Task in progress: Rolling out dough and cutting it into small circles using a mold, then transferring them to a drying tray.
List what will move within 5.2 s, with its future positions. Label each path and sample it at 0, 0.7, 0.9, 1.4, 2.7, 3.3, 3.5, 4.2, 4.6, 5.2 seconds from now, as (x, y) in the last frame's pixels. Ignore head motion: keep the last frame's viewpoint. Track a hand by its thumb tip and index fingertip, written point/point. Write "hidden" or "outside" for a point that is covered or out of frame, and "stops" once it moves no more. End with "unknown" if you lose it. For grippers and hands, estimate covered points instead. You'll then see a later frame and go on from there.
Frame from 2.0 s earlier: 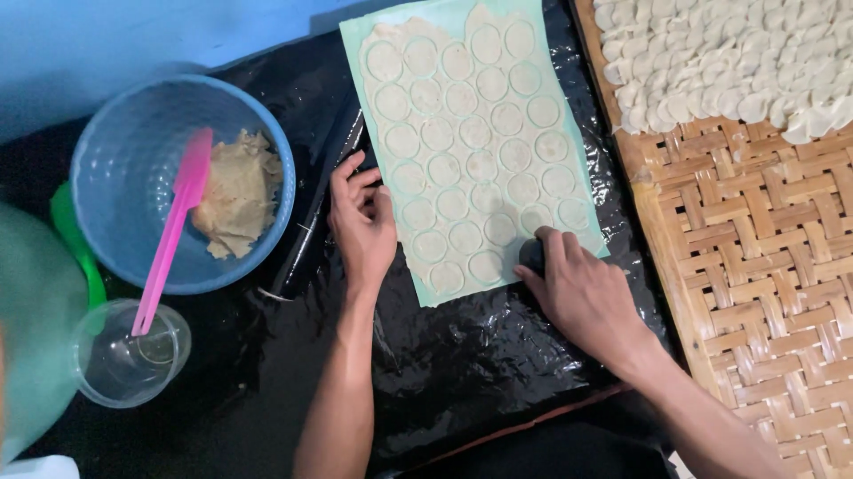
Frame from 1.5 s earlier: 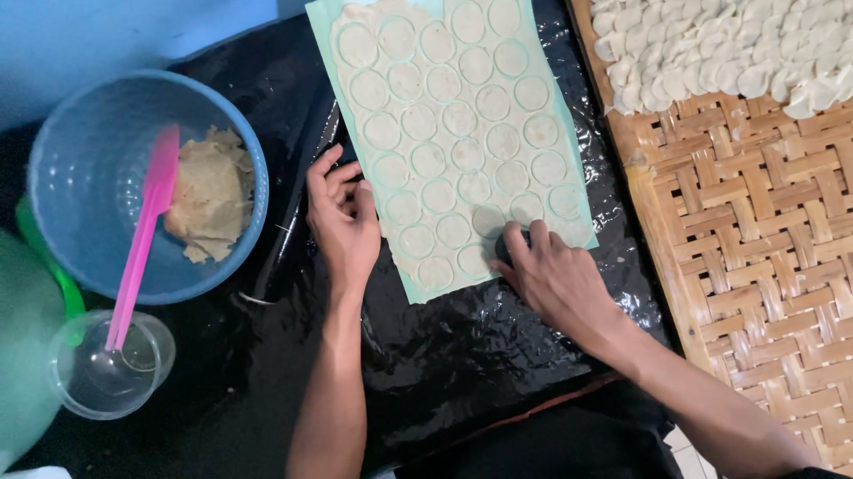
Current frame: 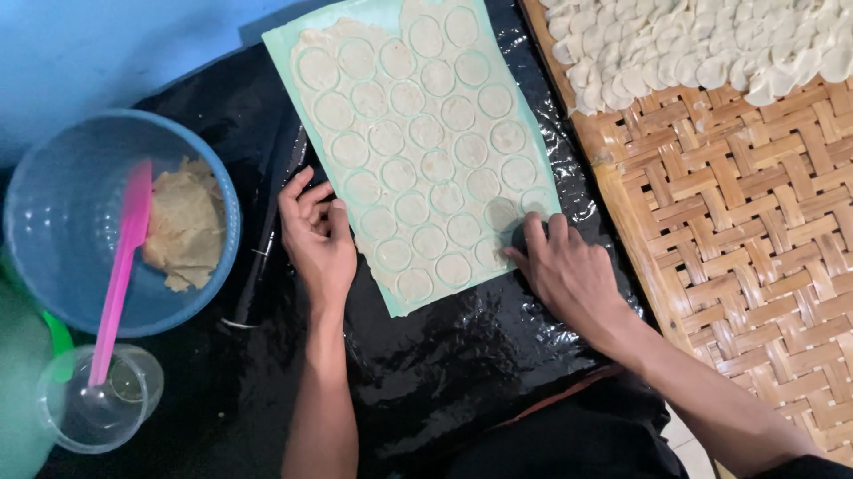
green plastic sheet with dough: (413, 149) (422, 175) (421, 177) (429, 182) (564, 177) (699, 257) (715, 251) (726, 263) stops
pink spatula: (125, 250) (125, 250) (125, 250) (111, 266) (730, 256) (707, 231) (707, 237) (722, 237) (718, 241) (707, 237)
small dark round cutter: (522, 237) hidden hidden hidden hidden (502, 43) stops
small dough circle: (335, 110) (333, 148) (332, 153) (335, 166) (473, 134) (646, 169) (660, 165) (674, 175) (673, 174) (681, 176)
small dough circle: (319, 69) (312, 113) (312, 119) (319, 129) (459, 77) (641, 125) (654, 122) (664, 132) stops
small dough circle: (357, 59) (348, 97) (346, 98) (354, 112) (501, 69) (673, 131) (687, 130) (697, 139) stops
small dough circle: (369, 100) (366, 131) (366, 132) (373, 146) (505, 118) hidden hidden hidden hidden hidden
left hand: (339, 204)/(308, 172) (321, 181)/(314, 168) (314, 181)/(323, 185) (321, 199)/(323, 198) (449, 150)/(471, 128) (593, 143)/(632, 133) (600, 139)/(645, 127) (609, 152)/(653, 137) (607, 151)/(648, 133) (612, 156)/(651, 135)
right hand: (507, 251)/(539, 218) (496, 68)/(521, 27) (476, 55)/outside (78, 335)/(83, 288) (752, 310)/(738, 300) (727, 277)/(733, 261) (729, 277)/(734, 262) (741, 271)/(740, 268) (740, 276)/(738, 274) (726, 271)/(722, 273)

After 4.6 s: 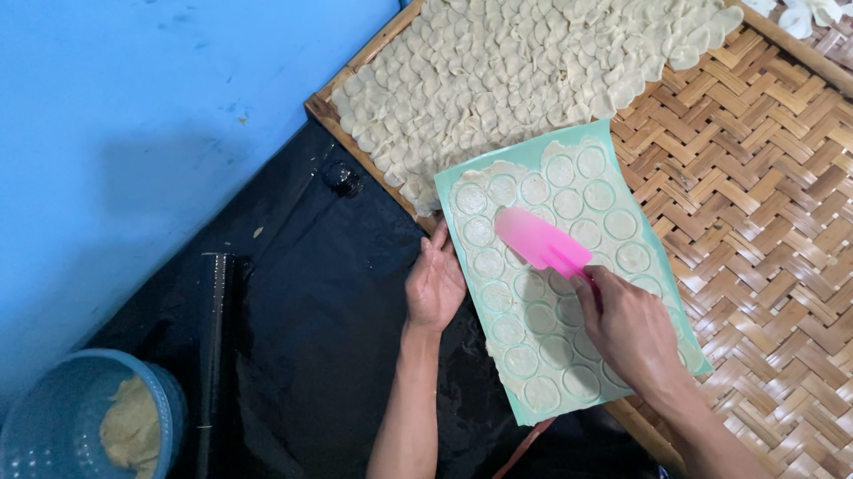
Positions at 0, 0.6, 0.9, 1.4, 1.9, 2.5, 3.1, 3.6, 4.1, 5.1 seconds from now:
pink spatula: (564, 254) (559, 253) (554, 251) (542, 257) (634, 197) (750, 84) (780, 92) (553, 247) (546, 234) (539, 218)
small dough circle: (478, 232) (479, 233) (480, 233) (481, 233) (591, 150) (733, 26) (740, 31) stops
right hand: (577, 280)/(585, 275) (573, 278)/(579, 278) (571, 273)/(576, 272) (560, 277)/(560, 280) (646, 221)/(643, 229) (753, 102)/(747, 105) (774, 141)/(793, 126) (572, 282)/(571, 264) (561, 266)/(565, 251) (558, 243)/(560, 229)

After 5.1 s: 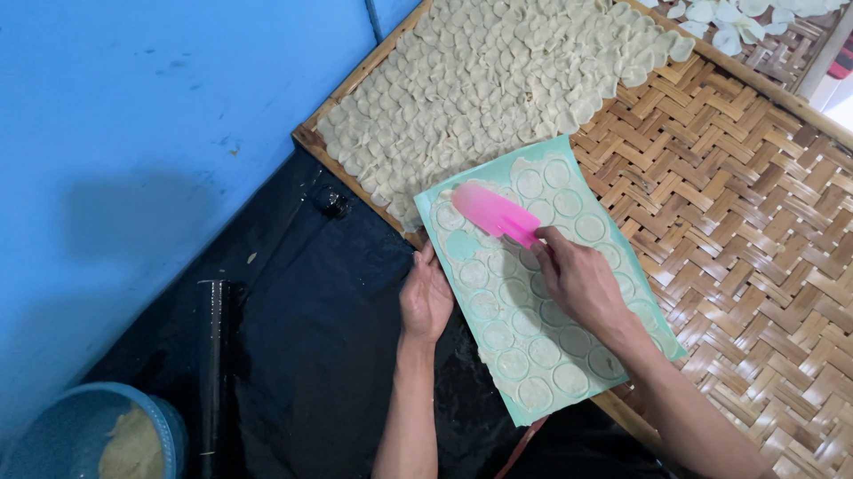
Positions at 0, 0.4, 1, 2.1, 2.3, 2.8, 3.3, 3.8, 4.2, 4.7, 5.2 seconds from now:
pink spatula: (517, 226) (522, 230) (522, 229) (709, 118) (730, 101) (742, 87) (617, 177) (555, 224) (554, 227) (546, 230) (541, 233)
small dough circle: (449, 216) (450, 216) (453, 215) (675, 74) (693, 54) stops
right hand: (536, 248)/(537, 235) (543, 253)/(544, 238) (542, 252)/(542, 241) (710, 145)/(717, 143) (729, 122)/(729, 125) (746, 106)/(752, 109) (632, 209)/(637, 196) (572, 255)/(578, 242) (571, 255)/(577, 242) (563, 258)/(565, 245) (564, 261)/(559, 253)

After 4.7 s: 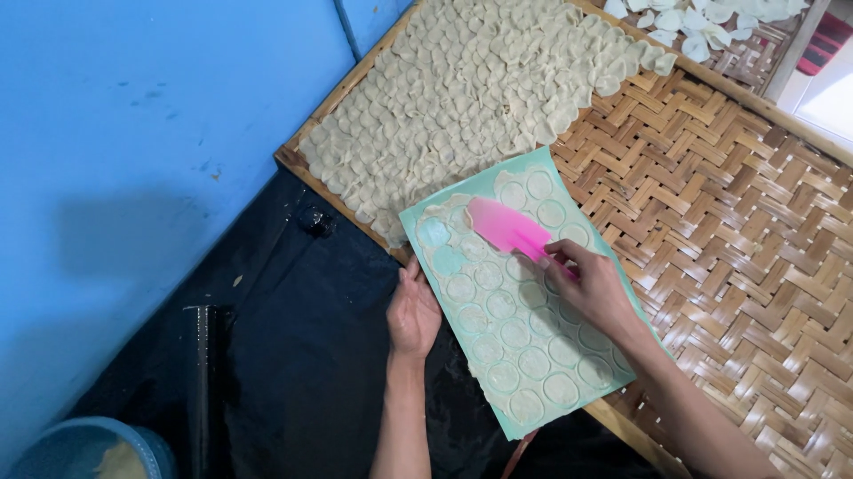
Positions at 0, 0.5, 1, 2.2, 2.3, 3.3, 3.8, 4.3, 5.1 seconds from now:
pink spatula: (528, 238) (523, 241) (610, 178) (723, 103) (714, 121) (545, 276) (542, 273) (531, 274) (652, 158)
small dough circle: (462, 218) (457, 221) (564, 139) (667, 73) stops
small dough circle: (475, 246) (473, 246) (472, 246) (474, 245) (473, 247) (468, 255) (467, 253) (469, 253) (611, 117)
right hand: (546, 265)/(548, 252) (547, 268)/(542, 260) (622, 214)/(616, 207) (717, 151)/(740, 125) (710, 160)/(725, 151) (560, 311)/(567, 290) (557, 306)/(563, 288) (549, 303)/(552, 291) (656, 187)/(649, 192)

